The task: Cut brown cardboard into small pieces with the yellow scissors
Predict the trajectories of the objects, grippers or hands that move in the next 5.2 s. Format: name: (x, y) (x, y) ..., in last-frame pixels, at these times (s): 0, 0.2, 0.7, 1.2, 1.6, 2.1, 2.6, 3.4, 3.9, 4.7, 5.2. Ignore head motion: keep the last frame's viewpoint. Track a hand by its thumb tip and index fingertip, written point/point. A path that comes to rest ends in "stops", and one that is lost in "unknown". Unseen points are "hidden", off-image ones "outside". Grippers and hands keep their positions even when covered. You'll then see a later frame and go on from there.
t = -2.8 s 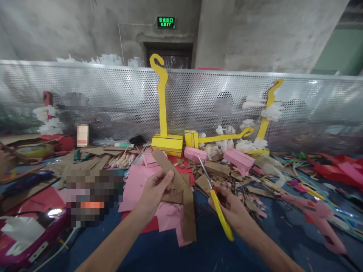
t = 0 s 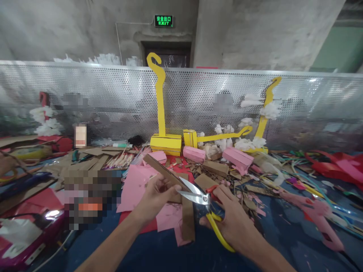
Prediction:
brown cardboard strip: (164, 172) (164, 173) (165, 173) (167, 176) (167, 175) (168, 176) (169, 176) (172, 180) (171, 178) (175, 183) (171, 179)
left hand: (180, 186)/(180, 182) (181, 188)/(181, 183) (183, 188)/(183, 182) (188, 191)/(185, 184) (187, 190)/(184, 183) (189, 193)/(186, 186) (188, 193)/(185, 186) (191, 197)/(188, 189) (190, 195)/(188, 186) (195, 199)/(191, 192) (194, 195)/(189, 187)
right hand: (203, 215)/(211, 203) (202, 214)/(213, 205) (206, 208)/(217, 209) (203, 211)/(215, 208) (202, 211)/(216, 209) (202, 211)/(216, 209) (201, 213)/(215, 209) (204, 208)/(218, 211) (204, 208)/(215, 205) (202, 208)/(212, 206) (205, 208)/(214, 203)

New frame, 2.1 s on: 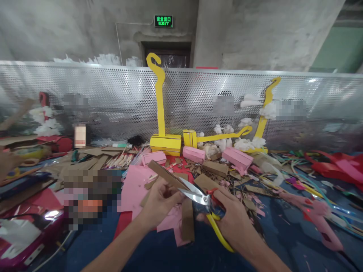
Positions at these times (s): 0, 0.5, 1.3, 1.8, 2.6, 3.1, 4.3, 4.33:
brown cardboard strip: (167, 176) (168, 177) (171, 180) (170, 179) (174, 183) stops
left hand: (188, 193)/(185, 186) (188, 193)/(185, 186) (190, 197)/(188, 189) (189, 195)/(187, 187) (194, 199)/(190, 192) (193, 195)/(189, 187) (194, 199)/(190, 191) (194, 199)/(190, 190)

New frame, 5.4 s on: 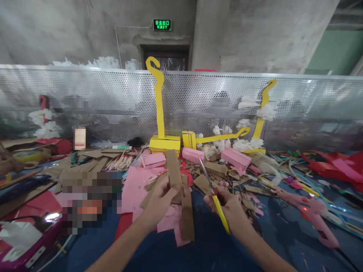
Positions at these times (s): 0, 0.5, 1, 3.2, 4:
yellow-handled scissors: (215, 197) (214, 198) (213, 197) (214, 198) (205, 202)
brown cardboard strip: (174, 172) (177, 175) (178, 177) (181, 189) (166, 171)
left hand: (181, 185)/(184, 180) (174, 177)/(186, 180) (184, 185)/(182, 181) (183, 193)/(180, 189) (173, 177)/(173, 170)
right hand: (203, 198)/(210, 202) (201, 201)/(208, 203) (203, 200)/(207, 195) (204, 201)/(209, 197) (213, 214)/(209, 201)

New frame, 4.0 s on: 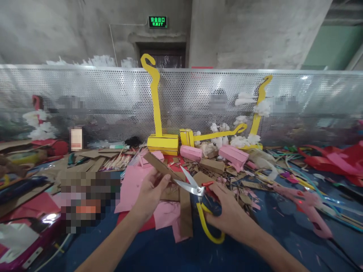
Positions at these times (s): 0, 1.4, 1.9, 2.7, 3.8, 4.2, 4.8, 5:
left hand: (171, 175)/(171, 168) (169, 175)/(170, 170) (174, 180)/(174, 175) (169, 176)/(170, 168) (172, 178)/(173, 172) (170, 175)/(171, 169) (176, 180)/(176, 173) (176, 181)/(175, 175)
right hand: (210, 210)/(206, 197) (207, 213)/(202, 198) (210, 213)/(208, 209) (202, 215)/(205, 195) (209, 206)/(208, 204) (202, 211)/(206, 194) (202, 210)/(205, 200) (201, 209)/(206, 201)

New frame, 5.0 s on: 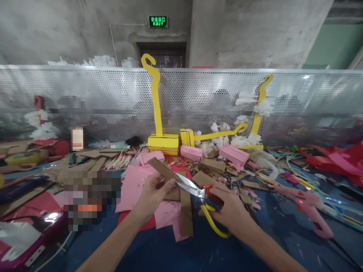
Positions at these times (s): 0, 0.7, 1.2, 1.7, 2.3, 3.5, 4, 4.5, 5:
brown cardboard strip: (166, 172) (166, 173) (167, 174) (166, 174) (168, 175) (178, 183) stops
left hand: (176, 180)/(176, 175) (176, 180)/(177, 175) (178, 183)/(178, 178) (178, 180)/(177, 175) (181, 183)/(180, 179) (191, 194)/(190, 185) (189, 190)/(187, 183) (192, 195)/(191, 187) (191, 193)/(189, 186)
right hand: (202, 209)/(206, 200) (202, 206)/(207, 195) (202, 203)/(216, 205) (202, 205)/(209, 195) (203, 201)/(214, 203) (198, 207)/(210, 202) (197, 210)/(206, 197) (197, 209)/(208, 202) (199, 206)/(211, 204)

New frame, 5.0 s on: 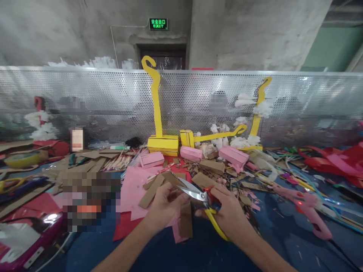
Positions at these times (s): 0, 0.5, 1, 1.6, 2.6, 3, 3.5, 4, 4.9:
left hand: (191, 195)/(189, 187) (190, 195)/(188, 187) (190, 197)/(188, 187) (184, 190)/(184, 186) (185, 190)/(185, 182) (178, 180)/(180, 175) (178, 179)/(179, 180) (172, 177)/(175, 174) (176, 179)/(170, 189)
right hand: (198, 208)/(210, 205) (201, 207)/(212, 207) (202, 208)/(213, 209) (201, 207)/(209, 199) (201, 206)/(207, 200) (201, 201)/(206, 199) (199, 202)/(199, 195) (200, 201)/(201, 196) (199, 205)/(198, 196)

